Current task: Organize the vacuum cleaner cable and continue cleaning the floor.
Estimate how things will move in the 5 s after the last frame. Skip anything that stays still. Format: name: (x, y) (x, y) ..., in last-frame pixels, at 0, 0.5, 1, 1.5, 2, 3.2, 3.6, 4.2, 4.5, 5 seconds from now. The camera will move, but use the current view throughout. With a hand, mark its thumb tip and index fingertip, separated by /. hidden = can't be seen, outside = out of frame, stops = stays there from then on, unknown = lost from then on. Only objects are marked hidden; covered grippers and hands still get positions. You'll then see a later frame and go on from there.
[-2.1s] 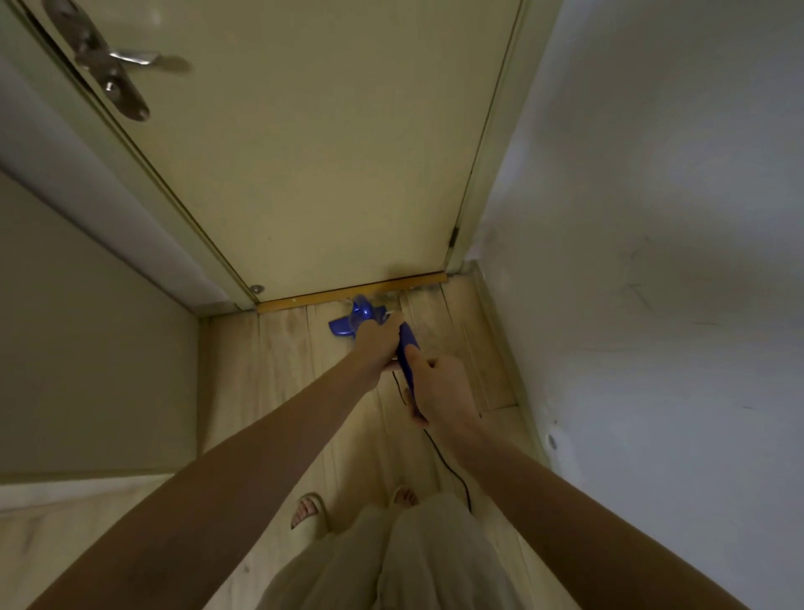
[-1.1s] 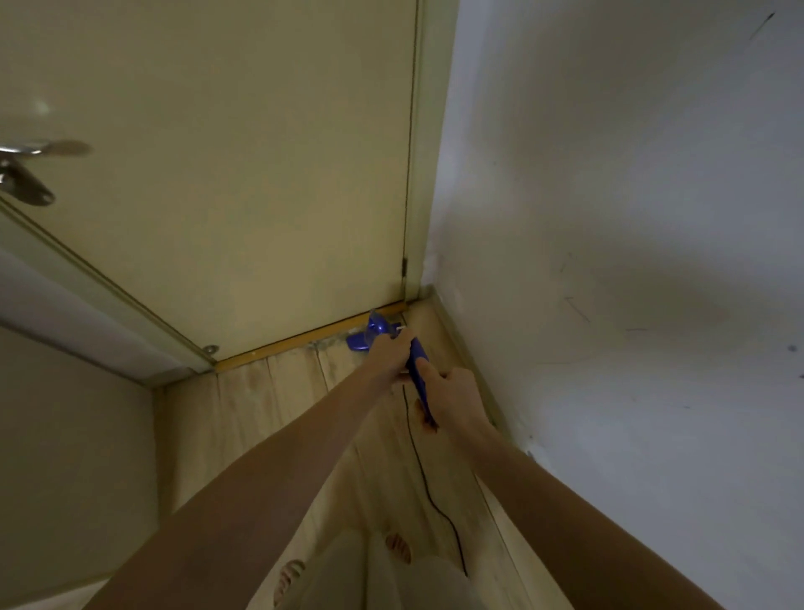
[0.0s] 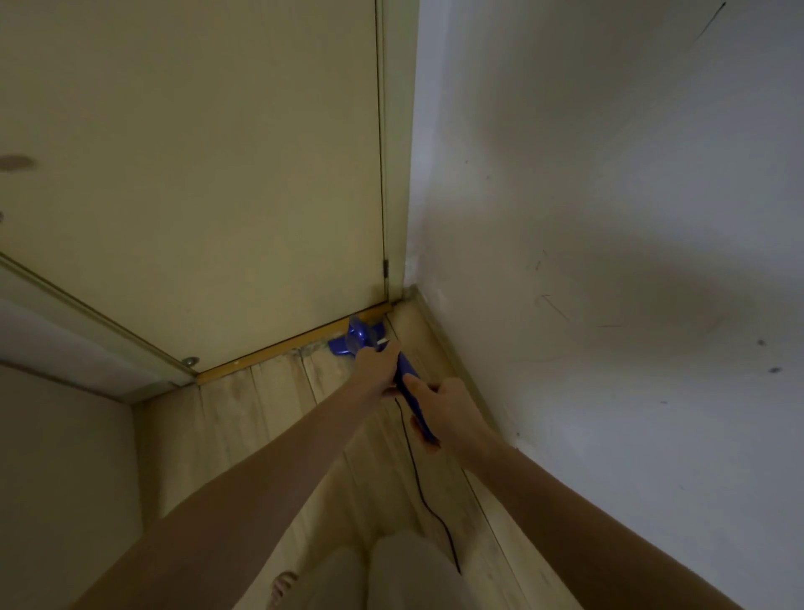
blue stick vacuum cleaner: (374, 352) (330, 370) (170, 463) (139, 445) (180, 425) outside outside outside outside outside
left hand: (397, 347)/(397, 357) (334, 365)/(338, 376) (194, 439)/(204, 454) (174, 432)/(188, 440) (212, 415)/(226, 422) outside outside outside outside outside
right hand: (406, 376)/(405, 410) (338, 399)/(338, 438) (172, 495)/(168, 540) (142, 492)/(135, 530) (197, 469)/(191, 519) outside outside outside outside outside

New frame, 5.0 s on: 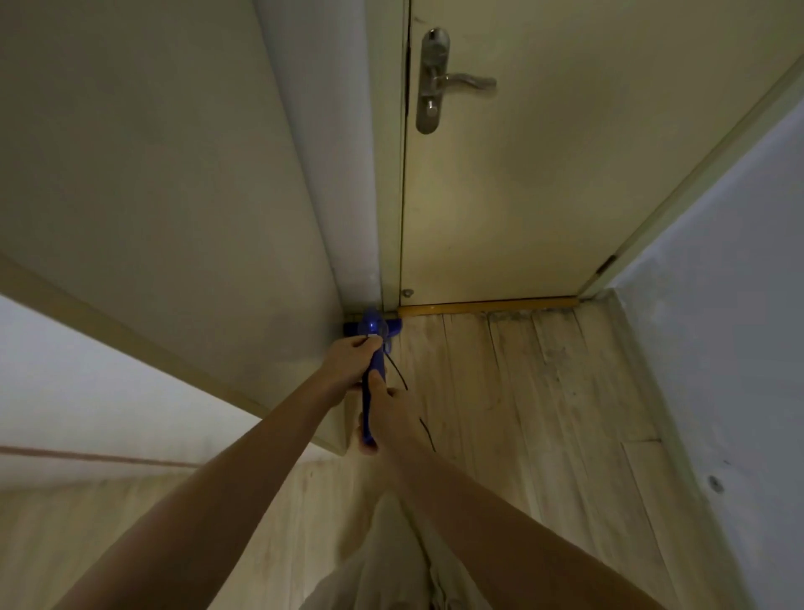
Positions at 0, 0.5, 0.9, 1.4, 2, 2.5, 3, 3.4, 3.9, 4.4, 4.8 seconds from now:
blue stick vacuum cleaner: (374, 347) (376, 337) (393, 365) (472, 493) (496, 531) (407, 388) (398, 358) (463, 497) outside outside outside
left hand: (377, 338)/(382, 351) (375, 326)/(379, 338) (401, 363)/(407, 374) (469, 474)/(473, 484) (495, 509)/(501, 520) (405, 379)/(410, 394) (398, 352)/(401, 366) (457, 479)/(464, 495) outside outside outside
right hand: (376, 374)/(366, 403) (376, 358)/(367, 385) (402, 397)/(396, 434) (505, 540)/(498, 572) (531, 587)/outside (404, 424)/(393, 448) (403, 389)/(399, 420) (486, 543)/(481, 577) outside outside outside

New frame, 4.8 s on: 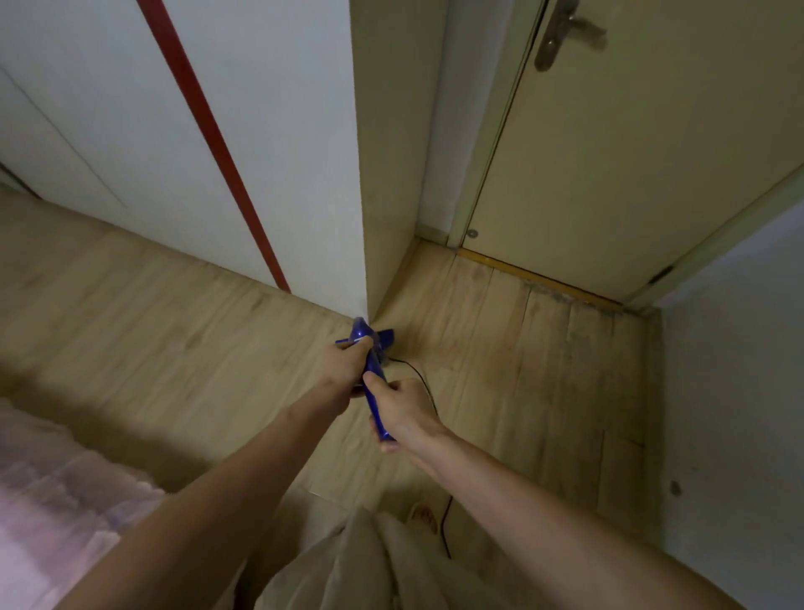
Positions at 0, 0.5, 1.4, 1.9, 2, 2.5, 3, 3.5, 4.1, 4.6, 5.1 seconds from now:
blue stick vacuum cleaner: (371, 353) (250, 400) (67, 303) outside outside outside outside outside outside outside outside
left hand: (370, 346)/(376, 357) (243, 368)/(254, 379) (68, 293)/(88, 300) outside outside outside outside outside outside outside outside
right hand: (367, 371)/(368, 398) (235, 401)/(254, 417) (69, 301)/(97, 324) outside outside outside outside outside outside outside outside

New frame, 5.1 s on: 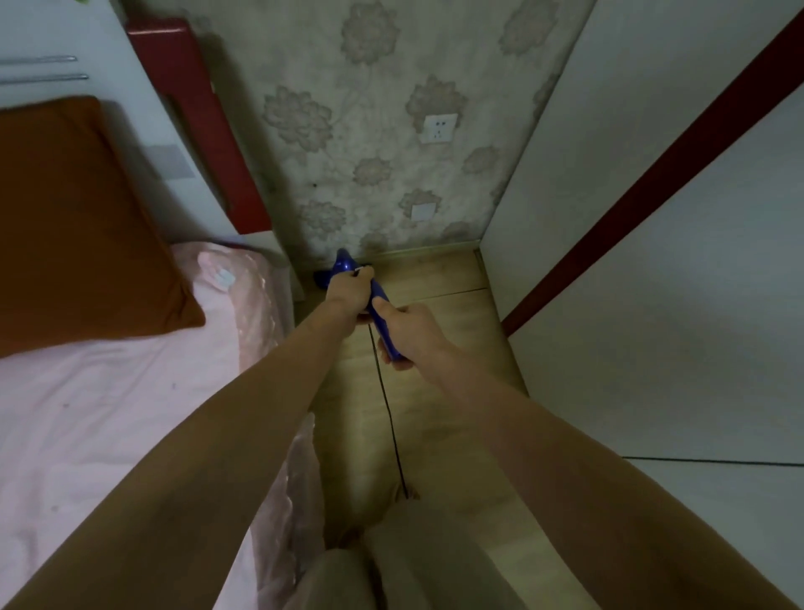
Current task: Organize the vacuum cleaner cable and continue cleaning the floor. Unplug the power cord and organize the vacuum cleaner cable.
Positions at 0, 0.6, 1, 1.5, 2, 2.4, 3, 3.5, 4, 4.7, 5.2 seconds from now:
blue stick vacuum cleaner: (358, 280) (357, 332) (327, 298) (323, 272) (337, 298) (358, 309) (376, 258) (351, 254) (346, 390) hidden hidden
left hand: (369, 269)/(376, 280) (368, 299)/(371, 317) (348, 276)/(352, 292) (342, 268)/(346, 278) (367, 279)/(366, 292) (358, 230)/(364, 245) (340, 154)/(349, 170) (298, 144)/(309, 155) (83, 483)/(113, 478) unknown
right hand: (376, 297)/(379, 325) (370, 331)/(374, 366) (347, 303)/(345, 336) (338, 296)/(339, 324) (367, 300)/(368, 331) (350, 249)/(351, 265) (331, 147)/(338, 175) (323, 117)/(319, 138) (84, 454)/(124, 459) unknown

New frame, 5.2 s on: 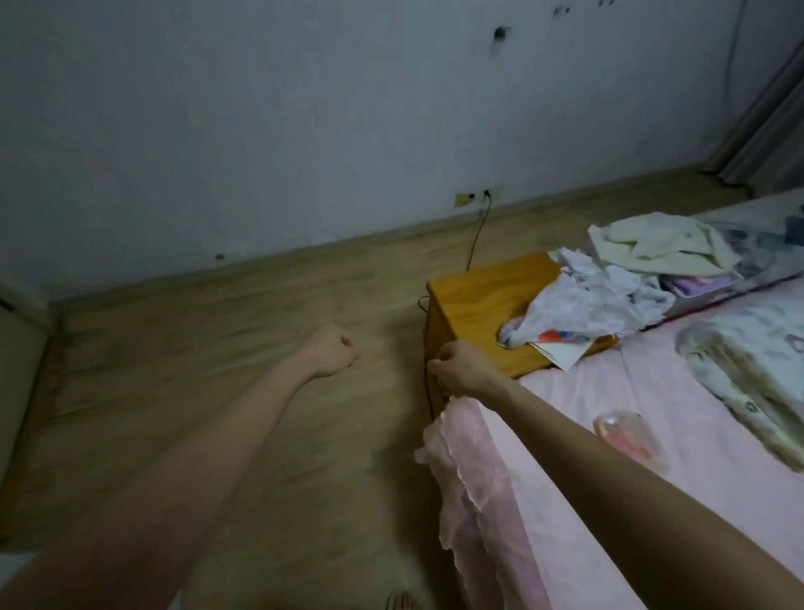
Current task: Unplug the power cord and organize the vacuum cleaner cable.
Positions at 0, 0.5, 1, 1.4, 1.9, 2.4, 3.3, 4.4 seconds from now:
black power cord: (472, 252) (472, 252) (472, 252) (472, 252) (472, 252) (483, 212) (485, 218) (461, 270)
left hand: (353, 352)/(353, 365) (320, 201)/(318, 201) (402, 133)/(401, 137) (448, 120)/(447, 116) (482, 167)/(481, 171) (488, 193)/(490, 198) (486, 194)/(486, 198) (461, 266)/(459, 268)
right hand: (430, 364)/(434, 376) (387, 212)/(393, 225) (439, 142)/(442, 154) (479, 130)/(481, 138) (500, 171)/(500, 177) (487, 203)/(490, 209) (485, 223)/(483, 225) (454, 286)/(455, 286)

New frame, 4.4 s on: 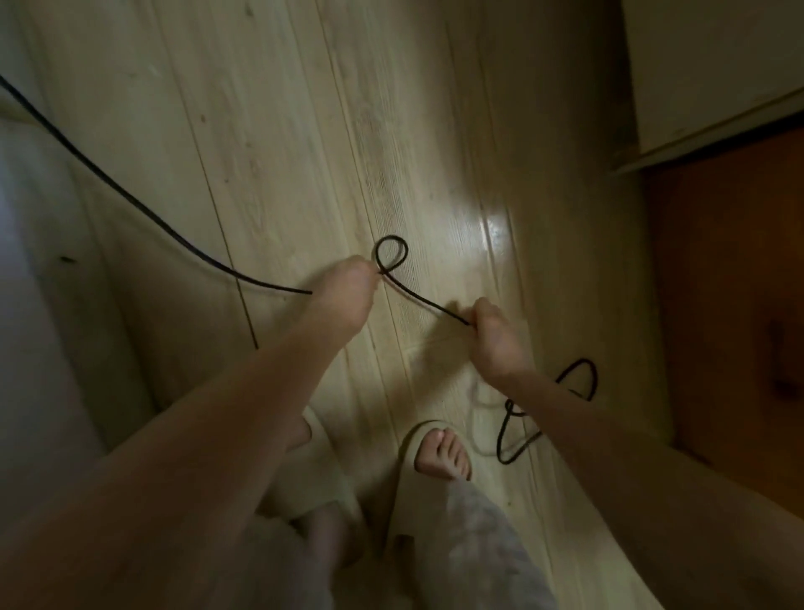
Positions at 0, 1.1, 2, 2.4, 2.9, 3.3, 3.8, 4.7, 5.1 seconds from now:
black power cord: (408, 289) (404, 245) (452, 385) (558, 524) (600, 599) (565, 605) (473, 383) stops
left hand: (367, 276)/(366, 280) (263, 191)/(255, 177) outside/(613, 536) unknown
right hand: (479, 328)/(471, 324) (707, 342)/(707, 370) outside outside outside outside outside unknown

